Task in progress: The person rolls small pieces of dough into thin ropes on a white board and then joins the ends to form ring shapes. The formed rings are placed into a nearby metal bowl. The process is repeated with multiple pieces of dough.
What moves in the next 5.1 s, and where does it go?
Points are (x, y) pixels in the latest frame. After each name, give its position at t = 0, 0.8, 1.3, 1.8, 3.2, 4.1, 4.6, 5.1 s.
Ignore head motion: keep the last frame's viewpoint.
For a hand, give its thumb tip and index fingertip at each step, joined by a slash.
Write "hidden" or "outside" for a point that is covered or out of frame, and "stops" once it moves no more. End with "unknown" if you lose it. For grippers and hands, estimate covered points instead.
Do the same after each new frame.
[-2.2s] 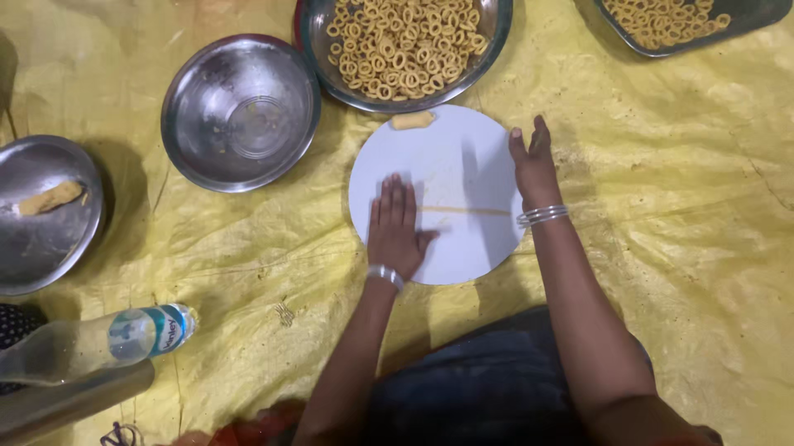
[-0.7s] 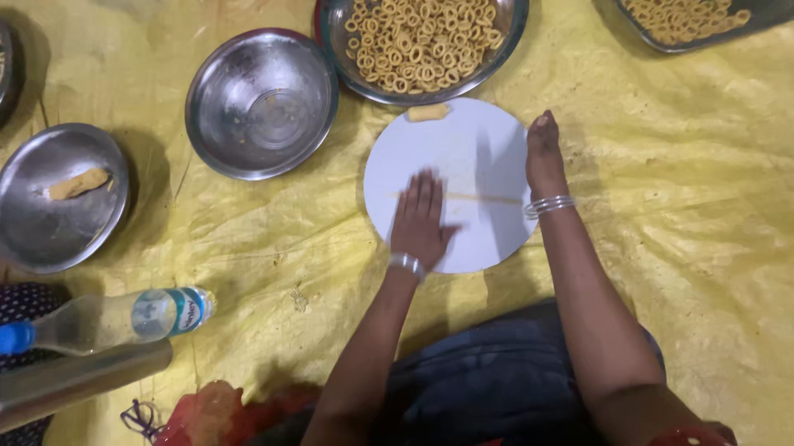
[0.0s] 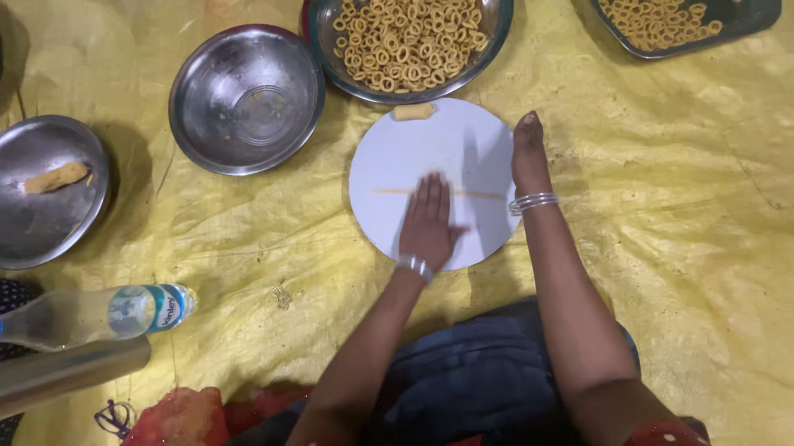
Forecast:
thin dough rope: (442, 193) (445, 163) (442, 188) (438, 200) (433, 174) (432, 167) (439, 174) (429, 171)
left hand: (473, 226)/(442, 179) (466, 172)/(437, 132) (491, 215)/(471, 168) (479, 243)/(465, 193) (388, 164)/(367, 144) (390, 168)/(363, 140) (380, 163)/(353, 141) (349, 162)/(334, 143)
right hand: (528, 116)/(534, 113) (531, 116)/(536, 112) (531, 117)/(532, 114) (527, 117)/(531, 114) (424, 223)/(463, 172) (433, 211)/(474, 162) (438, 224)/(477, 178) (415, 224)/(443, 165)

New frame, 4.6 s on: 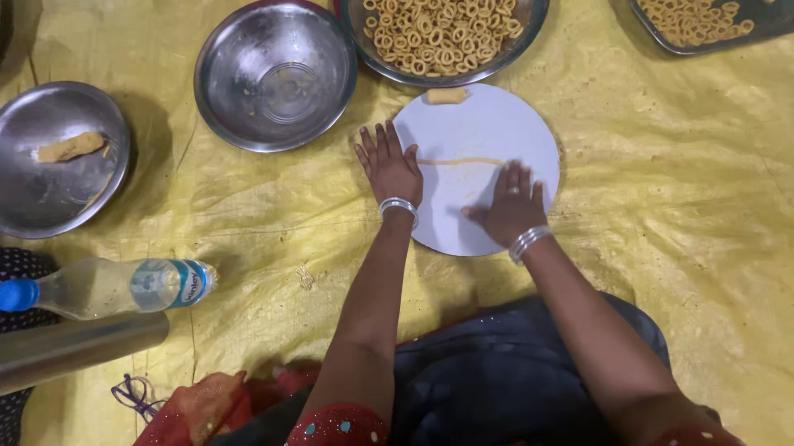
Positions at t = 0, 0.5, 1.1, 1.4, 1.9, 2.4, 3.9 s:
thin dough rope: (469, 160) (463, 156) (464, 154) (460, 165) (461, 156) (466, 157) (471, 137)
left hand: (412, 145)/(386, 122) (383, 143)/(367, 123) (381, 143)/(368, 128) (383, 141)/(368, 127) (383, 142)/(368, 127) (419, 172)/(420, 150) (473, 145)/(473, 131)
right hand: (466, 210)/(507, 166) (446, 209)/(477, 151) (417, 198)/(437, 139) (448, 216)/(488, 168) (483, 206)/(504, 159) (520, 171)/(523, 170) (509, 163)/(499, 148)

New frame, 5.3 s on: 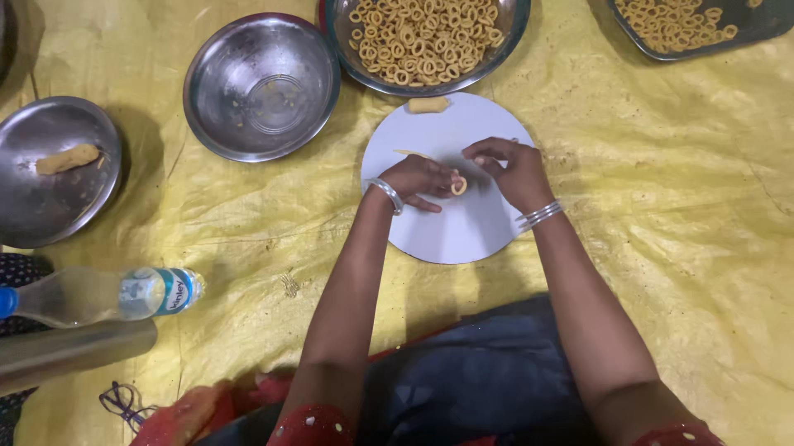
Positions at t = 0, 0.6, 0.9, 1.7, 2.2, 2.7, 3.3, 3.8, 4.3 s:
thin dough rope: (454, 181) (444, 181) (443, 176) (429, 166) (450, 161) (457, 161) (458, 173) (461, 180) (457, 181)
left hand: (457, 175)/(456, 181) (447, 183)/(446, 183) (439, 181)/(439, 178) (437, 191)/(438, 190) (440, 153)/(443, 151) (454, 150)/(452, 154) (458, 166)/(434, 126) (454, 172)/(439, 130) (452, 183)/(444, 144)
right hand: (478, 164)/(470, 152) (464, 179)/(454, 171) (461, 175)/(461, 167) (456, 169)/(457, 160) (467, 159)/(467, 152) (466, 162)/(467, 147) (462, 166)/(468, 157) (469, 172)/(458, 158) (475, 160)/(472, 154)

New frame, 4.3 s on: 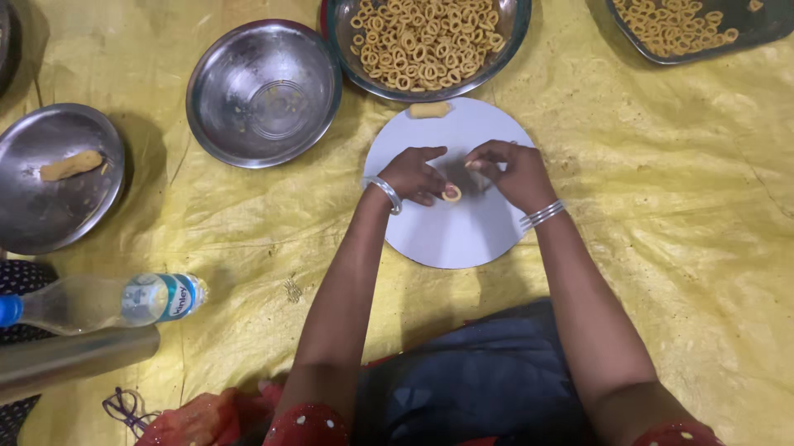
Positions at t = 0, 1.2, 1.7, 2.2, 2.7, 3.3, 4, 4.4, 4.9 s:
thin dough rope: (455, 187) (471, 156) (457, 153) (458, 159) (461, 191) (447, 181) hidden hidden hidden
short dough lump: (429, 109) (429, 109) (429, 109) (429, 109) (429, 109) (429, 109) (429, 109) (433, 105) (451, 182)
left hand: (450, 189)/(442, 151) (464, 187)/(470, 190) (452, 157)/(455, 153) (457, 164)/(449, 148) (454, 185)/(437, 150) (446, 184)/(450, 163) (418, 67)/(422, 51) (421, 119)/(425, 108) (450, 189)/(442, 169)
right hand: (473, 167)/(470, 160) (473, 156)/(473, 147) (475, 160)/(473, 151) (468, 168)/(465, 157) (467, 184)/(454, 173) (478, 167)/(477, 158) (471, 173)/(473, 164) (476, 163)/(477, 154) (459, 175)/(457, 168)

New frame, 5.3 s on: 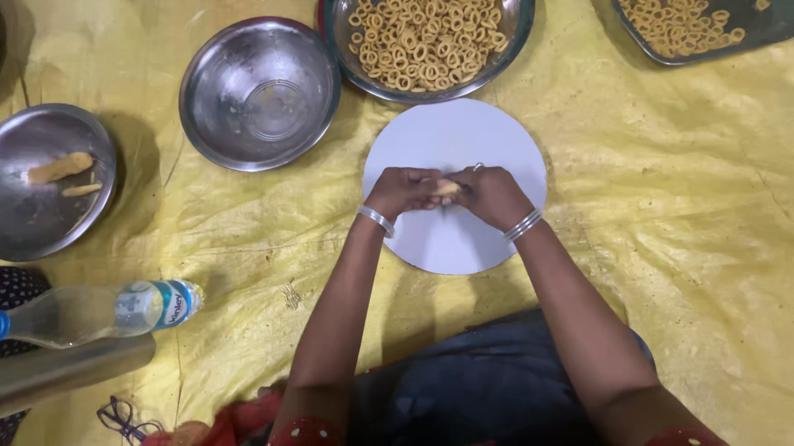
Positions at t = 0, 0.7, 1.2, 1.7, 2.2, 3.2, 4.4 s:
short dough lump: (445, 188) (419, 145) (419, 134) (419, 123) (419, 123) (427, 110) (422, 118)
small dough piece: hidden (480, 156) (450, 177) hidden hidden (451, 162) (461, 238)
left hand: (440, 183)/(438, 177) (426, 158)/(420, 137) (435, 121)/(435, 93) (507, 131)/(489, 68) (505, 163)/(481, 108) (414, 127)/(419, 101) (401, 160)/(373, 138)
right hand: (448, 201)/(447, 181) (481, 165)/(484, 148) (466, 165)/(461, 150) (526, 130)/(539, 115) (531, 123)/(535, 114) (517, 126)/(520, 114) (412, 267)/(432, 206)

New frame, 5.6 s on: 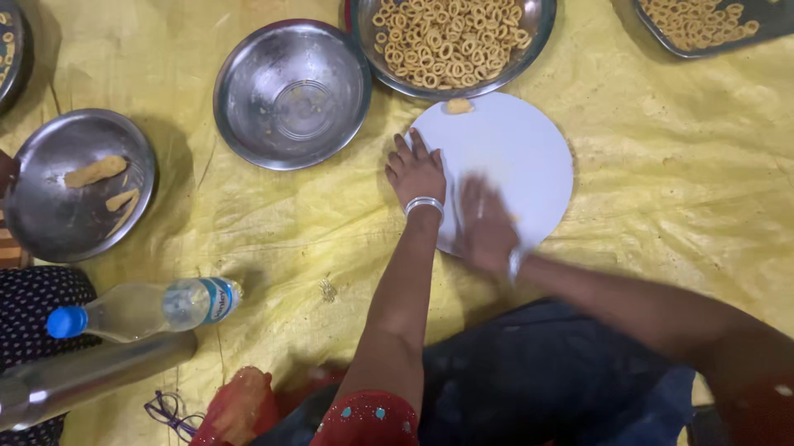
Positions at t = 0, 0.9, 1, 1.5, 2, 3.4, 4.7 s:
small dough piece: (494, 217) (495, 217) (470, 204) (485, 230) (473, 216) (475, 197) (475, 166)
right hand: (452, 231)/(466, 178) (452, 258)/(451, 207) (449, 224)/(450, 176) (446, 277)/(438, 222) (438, 245)/(452, 190) (474, 217)/(499, 162) (463, 152)/(502, 109)

